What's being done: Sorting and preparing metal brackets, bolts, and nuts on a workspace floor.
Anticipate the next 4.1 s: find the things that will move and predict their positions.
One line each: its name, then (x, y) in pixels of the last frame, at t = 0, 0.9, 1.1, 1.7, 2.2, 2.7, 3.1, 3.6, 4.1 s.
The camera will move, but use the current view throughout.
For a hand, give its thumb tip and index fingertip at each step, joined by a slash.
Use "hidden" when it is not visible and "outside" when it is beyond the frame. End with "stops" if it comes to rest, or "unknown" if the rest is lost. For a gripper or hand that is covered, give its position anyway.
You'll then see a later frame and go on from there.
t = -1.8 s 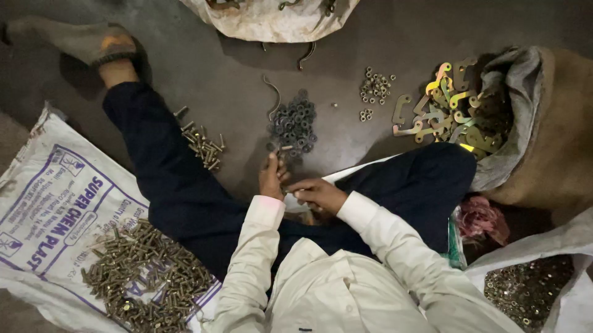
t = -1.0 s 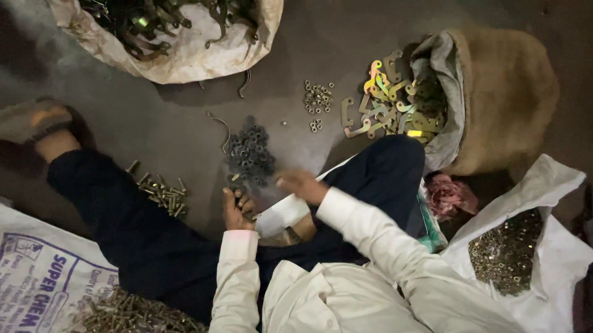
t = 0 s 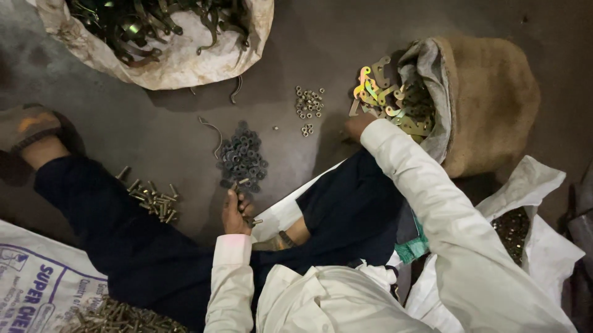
flat brass hook plate: (316, 134) (268, 179) (263, 173) (233, 192) (235, 194) (250, 194) (249, 194) (249, 196) (229, 194)
flat brass hook plate: (350, 132) (278, 161) (278, 173) (274, 198) (259, 227) (251, 216) (250, 215) (248, 217) (240, 213)
left hand: (229, 192)/(237, 188) (239, 191)/(249, 182) (240, 192)/(251, 185) (218, 194)/(231, 182) (225, 191)/(241, 190) (241, 190)/(254, 187) (240, 189)/(253, 192) (240, 190)/(253, 187) (217, 192)/(230, 191)
right hand: (354, 130)/(354, 128) (273, 174)/(278, 180) (269, 174)/(272, 179) (273, 204)/(270, 199) (257, 226)/(258, 228) (276, 183)/(272, 175) (266, 189)/(259, 179) (261, 188)/(254, 176) (253, 221)/(242, 214)

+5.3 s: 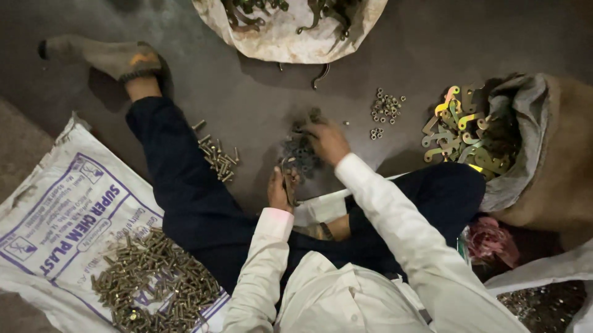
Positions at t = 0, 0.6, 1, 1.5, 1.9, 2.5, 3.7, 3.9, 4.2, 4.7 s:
curved clamp half with bolts: (284, 183) (292, 185) (292, 184) (289, 179) (308, 189) (303, 181) (310, 178) stops
flat brass hook plate: (286, 176) (295, 179) (298, 176) (302, 172) hidden hidden hidden hidden hidden hidden
flat brass hook plate: (290, 195) (295, 199) (299, 195) (304, 190) hidden hidden hidden hidden hidden hidden
curved metal clamp half: (309, 120) (316, 176) (306, 178) (316, 179) (316, 186) (309, 181) (318, 178) stops
left hand: (275, 168)/(290, 163) (286, 169)/(298, 166) (286, 169)/(298, 170) (275, 168)/(296, 159) (301, 178)/(316, 174) (304, 180)/(303, 163) (325, 188)/(307, 162) stops
right hand: (309, 137)/(304, 127) (322, 183)/(315, 184) (309, 189)/(300, 187) (320, 180)/(314, 171) (310, 207)/(311, 170) (364, 136)/(371, 135) (321, 176)/(320, 167) (322, 169)/(326, 168) (320, 187)/(325, 167) (317, 187)/(323, 167)

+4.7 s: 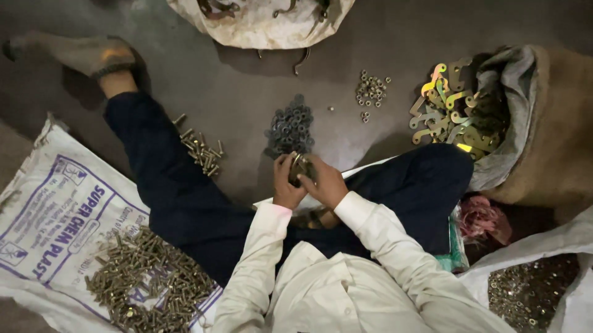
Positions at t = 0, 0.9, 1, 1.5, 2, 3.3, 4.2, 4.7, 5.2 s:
curved clamp half with bolts: (297, 168) (293, 169) (292, 168) (285, 163) (280, 162) (268, 162) (271, 161) (271, 161) (296, 157)
curved metal clamp half: (305, 168) (297, 169) (297, 168) (287, 163) (283, 160) (273, 160) (277, 158) (276, 159) (300, 155)
left hand: (310, 178)/(293, 154) (312, 178)/(289, 153) (312, 178)/(290, 152) (291, 169)/(282, 147) (290, 165)/(276, 148) (280, 163)/(261, 148) (286, 166)/(268, 149) (285, 166)/(268, 149) (289, 165)/(298, 151)
right hand: (302, 176)/(306, 156) (299, 160)/(302, 157) (298, 157)/(304, 161) (316, 162)/(311, 156) (306, 172)/(302, 167) (293, 194)/(295, 176) (285, 183)/(293, 184) (284, 186)/(291, 185) (306, 166)/(308, 154)

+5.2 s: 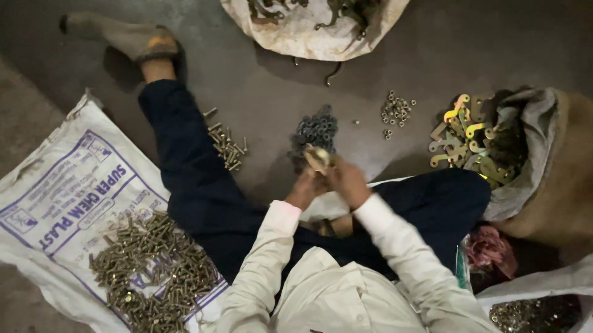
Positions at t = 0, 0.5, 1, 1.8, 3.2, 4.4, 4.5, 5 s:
curved clamp half with bolts: (318, 160) (219, 193) hidden hidden hidden hidden hidden hidden
curved metal clamp half: (322, 159) (224, 191) hidden hidden hidden hidden hidden hidden
curved metal clamp half: (335, 72) (335, 72) (335, 72) (356, 74) (364, 106) stops
curved brass clamp half: hidden hidden hidden hidden hidden (329, 167) (329, 168) (299, 162)
brass bolt: hidden hidden hidden hidden hidden (336, 156) (337, 157) (317, 176)
left hand: (310, 167)/(319, 156) (343, 196)/(342, 178) (337, 192)/(333, 179) (335, 182)/(331, 166) (310, 169)/(312, 159) (325, 176)/(325, 186) (326, 177)/(325, 187) (301, 163)/(298, 155)
right hand: (328, 170)/(331, 159) (276, 222)/(261, 209) (335, 154)/(329, 149) (356, 99)/(358, 96) (250, 157)/(242, 146) (335, 159)/(336, 150) (335, 159)/(339, 153) (320, 173)/(320, 171)

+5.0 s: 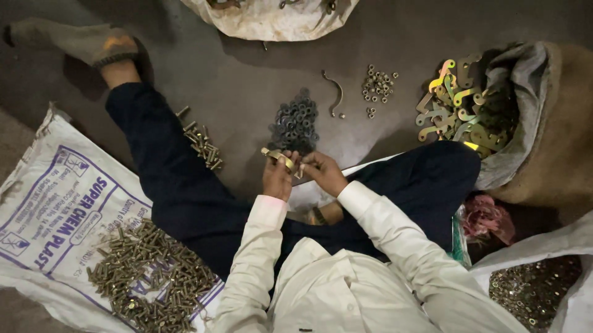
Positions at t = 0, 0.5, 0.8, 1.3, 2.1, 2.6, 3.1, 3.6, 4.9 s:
curved brass clamp half: (281, 158) (278, 156) (280, 163) (284, 168) (286, 174) (290, 176) (281, 172) stops
brass bolt: (300, 170) (292, 175) (289, 187) (295, 186) (295, 196) (293, 193) (290, 191) (288, 189) (286, 190)
brass bolt: hidden hidden hidden (290, 147) (298, 151) (298, 157) (289, 149) (283, 145) (284, 147)
left hand: (282, 159)/(279, 151) (281, 159)/(279, 152) (283, 166)/(277, 145) (284, 162)/(282, 148) (282, 155)/(290, 153) (285, 156)/(295, 157) (274, 154)/(283, 156) (267, 152)/(277, 157) (270, 153)/(281, 162)
right hand: (303, 167)/(303, 164) (316, 147)/(316, 138) (305, 135)/(304, 120) (333, 123)/(330, 123) (314, 151)/(310, 147) (305, 157)/(303, 150) (324, 151)/(315, 154) (306, 178)/(303, 172) (409, 107)/(409, 107)

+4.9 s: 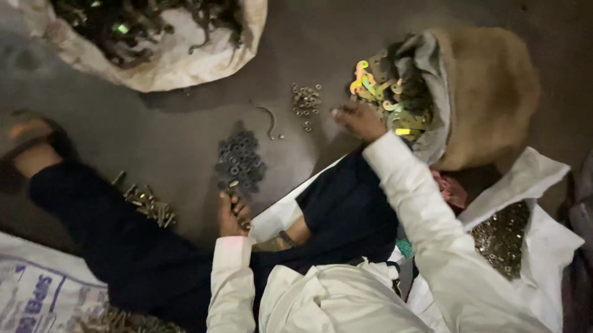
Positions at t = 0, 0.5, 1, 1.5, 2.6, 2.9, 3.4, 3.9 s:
brass bolt: (233, 184) (240, 183) (243, 179) (246, 179) (235, 183) hidden hidden hidden
flat brass hook plate: hidden hidden (348, 103) (344, 109) (244, 182) (228, 191) (232, 192) (233, 192)
flat brass hook plate: hidden hidden hidden (354, 100) (250, 184) (241, 197) (263, 222) (262, 224)
left hand: (220, 194)/(234, 199) (226, 191)/(236, 189) (229, 188)/(239, 187) (231, 188)/(239, 182) (227, 193)/(230, 184) (216, 194)/(227, 184) stops
right hand: (337, 115)/(337, 115) (371, 104)/(375, 80) (351, 114)/(356, 106) (354, 116)/(346, 106) (249, 193)/(252, 190) (242, 200)/(244, 194) (260, 225)/(261, 228) (258, 228)/(255, 228)

